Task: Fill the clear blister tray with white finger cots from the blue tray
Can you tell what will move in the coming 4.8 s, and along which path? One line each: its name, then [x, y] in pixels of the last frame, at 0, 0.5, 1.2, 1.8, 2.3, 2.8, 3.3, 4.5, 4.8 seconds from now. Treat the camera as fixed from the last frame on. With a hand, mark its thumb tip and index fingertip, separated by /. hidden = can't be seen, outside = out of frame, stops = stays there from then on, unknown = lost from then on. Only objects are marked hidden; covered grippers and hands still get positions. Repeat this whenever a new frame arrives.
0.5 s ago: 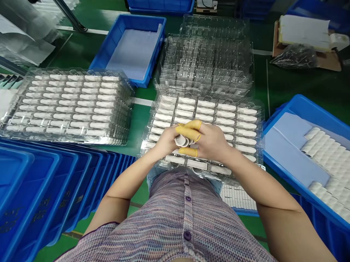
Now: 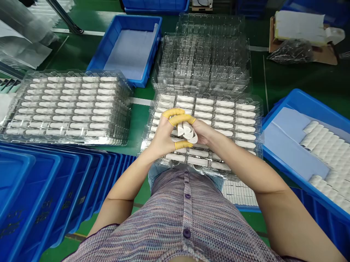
bunch of white finger cots: [187, 132] [175, 133] [161, 126] [150, 129] [148, 127] [138, 129] [135, 129] stops
white finger cot: hidden hidden hidden [163, 128] [164, 131] [165, 107] [162, 109] stops
white finger cot: hidden hidden hidden hidden hidden hidden [142, 124] [164, 98] [163, 97]
left hand: [195, 148]/[190, 120] [160, 132]/[174, 116] [167, 124]/[167, 122] [166, 128]/[159, 125] [158, 127]/[159, 123] [135, 117]/[139, 121] [141, 122]/[144, 121] [122, 115]/[136, 122] [125, 118]/[136, 122]
right hand: [175, 114]/[180, 125] [163, 116]/[170, 126] [170, 136]/[175, 129] [169, 141]/[168, 135] [168, 137]/[168, 134] [172, 110]/[169, 106] [161, 119]/[161, 120] [170, 104]/[170, 97] [170, 102]/[167, 101]

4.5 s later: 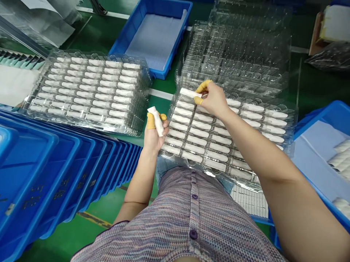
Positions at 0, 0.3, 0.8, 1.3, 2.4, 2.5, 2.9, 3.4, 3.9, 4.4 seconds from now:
bunch of white finger cots: [156, 121] [157, 122] [160, 119] [163, 118] [173, 122] [172, 122] [192, 130] [258, 92] [254, 78] [251, 152]
white finger cot: hidden hidden [174, 119] [177, 120] [190, 91] [190, 91] [212, 94] hidden hidden hidden
clear blister tray: [235, 60] [235, 60] [235, 60] [235, 60] [235, 60] [235, 60] [235, 60] [237, 64] [235, 64] [197, 118]
left hand: [148, 107]/[159, 115] [151, 110]/[159, 115] [167, 113]/[167, 110] [173, 111]/[173, 110] [175, 117]/[175, 116] [175, 118]/[175, 116] [198, 132]/[190, 125] [218, 115]/[217, 104] [226, 99]/[218, 98] [164, 111]/[158, 101]
right hand: [193, 101]/[196, 93] [192, 98]/[189, 97] [171, 131]/[177, 127] [181, 127]/[185, 124] [195, 91]/[190, 92] [195, 90]/[189, 92] [188, 145]/[188, 132] [255, 96]/[258, 92] [261, 82]/[254, 81] [245, 152]/[251, 155]

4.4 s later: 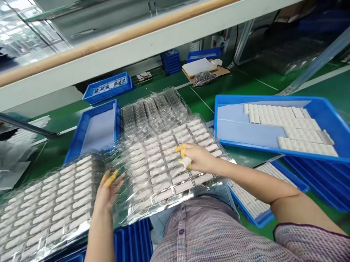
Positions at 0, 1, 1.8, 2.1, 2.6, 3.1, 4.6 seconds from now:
bunch of white finger cots: [185, 162] [209, 181] [198, 181] [202, 174] [213, 169] [215, 172] [191, 122]
clear blister tray: [150, 160] [153, 163] [162, 152] [163, 157] [173, 157] [172, 155] [171, 158]
left hand: [120, 177]/[112, 173] [121, 177]/[110, 176] [135, 152]/[135, 150] [180, 191]/[184, 175] [147, 174]/[143, 162] [151, 177]/[145, 165] [155, 165]/[154, 161]
right hand: [184, 163]/[185, 164] [197, 172]/[207, 179] [186, 175]/[196, 180] [192, 167]/[200, 171] [207, 167]/[210, 169] [206, 171]/[212, 174] [193, 122]/[192, 119]

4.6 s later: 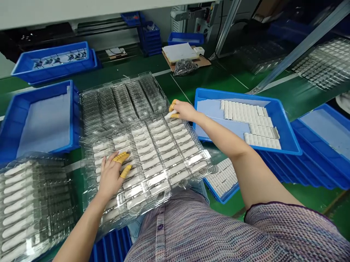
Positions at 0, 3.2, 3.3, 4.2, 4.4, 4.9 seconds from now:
clear blister tray: [145, 160] [151, 155] stops
bunch of white finger cots: hidden [199, 132] [204, 136] [210, 118] [210, 118] [208, 119]
right hand: [172, 116]/[171, 112] [205, 140]/[195, 123] [210, 143]/[200, 130] [230, 120]/[233, 115] [236, 121]/[238, 116] [227, 122]/[230, 118]

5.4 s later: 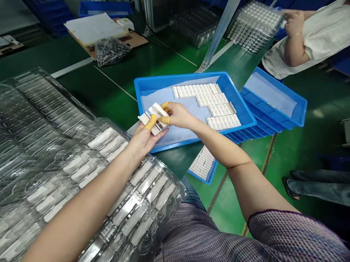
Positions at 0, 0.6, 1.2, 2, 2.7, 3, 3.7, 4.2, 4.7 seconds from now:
bunch of white finger cots: [151, 122] [148, 121] [149, 123] outside outside outside outside outside outside
white finger cot: hidden hidden [195, 101] [33, 197] outside [23, 244] outside outside outside
left hand: [158, 114]/[157, 114] [159, 114]/[153, 115] [160, 115]/[151, 116] [10, 241]/[23, 199] outside outside outside outside/[9, 259] outside
right hand: [160, 119]/[158, 114] [160, 130]/[157, 125] [195, 107]/[198, 101] [58, 211]/[32, 183] [35, 245]/outside [36, 251]/[10, 240] outside outside/[47, 234] outside/[35, 252]

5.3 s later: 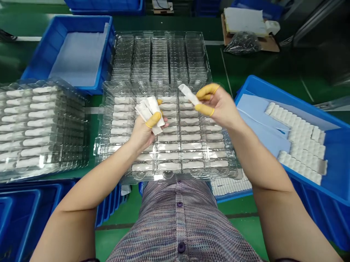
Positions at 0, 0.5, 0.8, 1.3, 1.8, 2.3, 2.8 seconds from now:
bunch of white finger cots: [150, 114] [159, 115] [163, 112] [168, 107] [170, 109] [174, 112] [179, 123]
white finger cot: [190, 95] [210, 96] [214, 98] stops
white finger cot: hidden hidden [183, 109] [191, 119] [218, 99] [212, 104] [219, 107]
left hand: [163, 112]/[160, 109] [172, 117]/[166, 109] [185, 114]/[178, 110] [196, 112]/[180, 103] [191, 108]/[184, 100] [193, 111]/[184, 106] [199, 120]/[195, 108]
right hand: [192, 106]/[197, 97] [209, 105]/[211, 104] [183, 121]/[181, 117] [195, 122]/[198, 121] [217, 109]/[224, 99] [212, 111]/[209, 110] [186, 126]/[194, 118]

